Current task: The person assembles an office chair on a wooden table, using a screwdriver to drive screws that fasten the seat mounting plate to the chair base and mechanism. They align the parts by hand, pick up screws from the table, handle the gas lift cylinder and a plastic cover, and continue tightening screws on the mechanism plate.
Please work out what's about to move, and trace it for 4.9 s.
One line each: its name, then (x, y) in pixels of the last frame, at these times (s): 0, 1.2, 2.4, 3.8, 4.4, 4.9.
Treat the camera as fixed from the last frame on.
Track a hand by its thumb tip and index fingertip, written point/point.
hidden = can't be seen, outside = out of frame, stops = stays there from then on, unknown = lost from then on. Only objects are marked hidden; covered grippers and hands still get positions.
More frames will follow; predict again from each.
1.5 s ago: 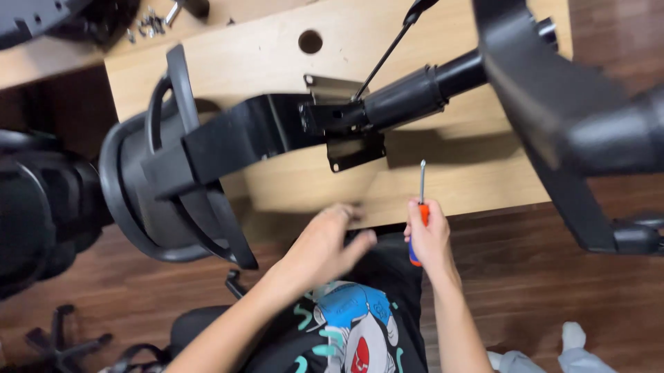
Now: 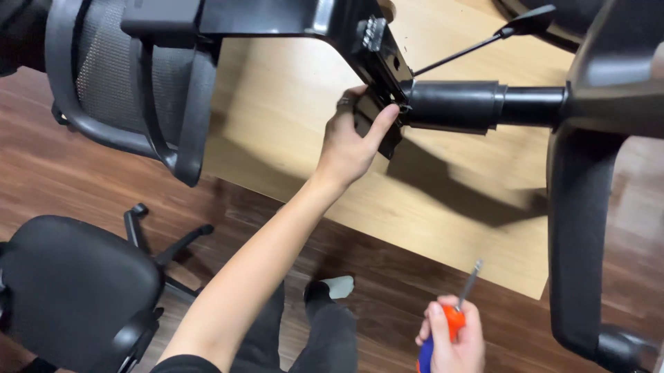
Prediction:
orange and blue screwdriver: (452, 320) (436, 101) (419, 159) (369, 184) (358, 220) (321, 309)
black office chair frame with mesh backrest and wheeled base: (394, 93) (386, 101) (367, 177) (401, 115) (386, 127) (382, 121)
left hand: (392, 110)/(373, 90) (372, 136)/(364, 104) (347, 203)/(339, 199) (419, 99)/(419, 94) (414, 110)/(396, 93) (299, 118)/(308, 15)
right hand: (438, 310)/(442, 304) (416, 91)/(427, 92) (394, 148)/(407, 154) (385, 156)/(399, 143) (375, 191)/(391, 173) (332, 294)/(344, 279)

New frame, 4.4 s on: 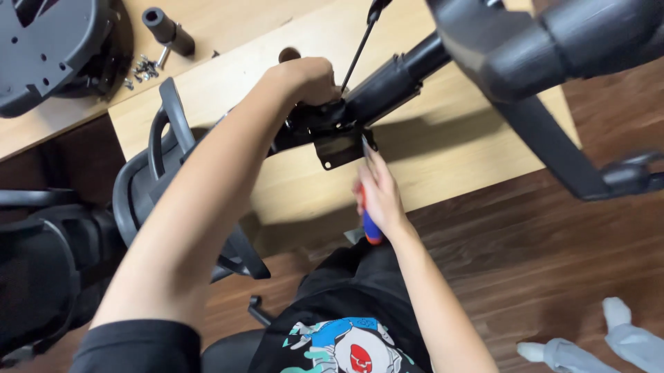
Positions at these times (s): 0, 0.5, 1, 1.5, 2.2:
orange and blue screwdriver: (368, 194) (405, 266) stops
black office chair frame with mesh backrest and wheeled base: (334, 116) (311, 141) (299, 152) (310, 133) (314, 133)
left hand: (341, 89)/(320, 87) (267, 178)/(217, 129) (267, 176)/(210, 124) (195, 181)/(171, 164) (192, 186)/(171, 168)
right hand: (362, 166)/(364, 143) (403, 250)/(404, 233) (397, 258)/(398, 238) stops

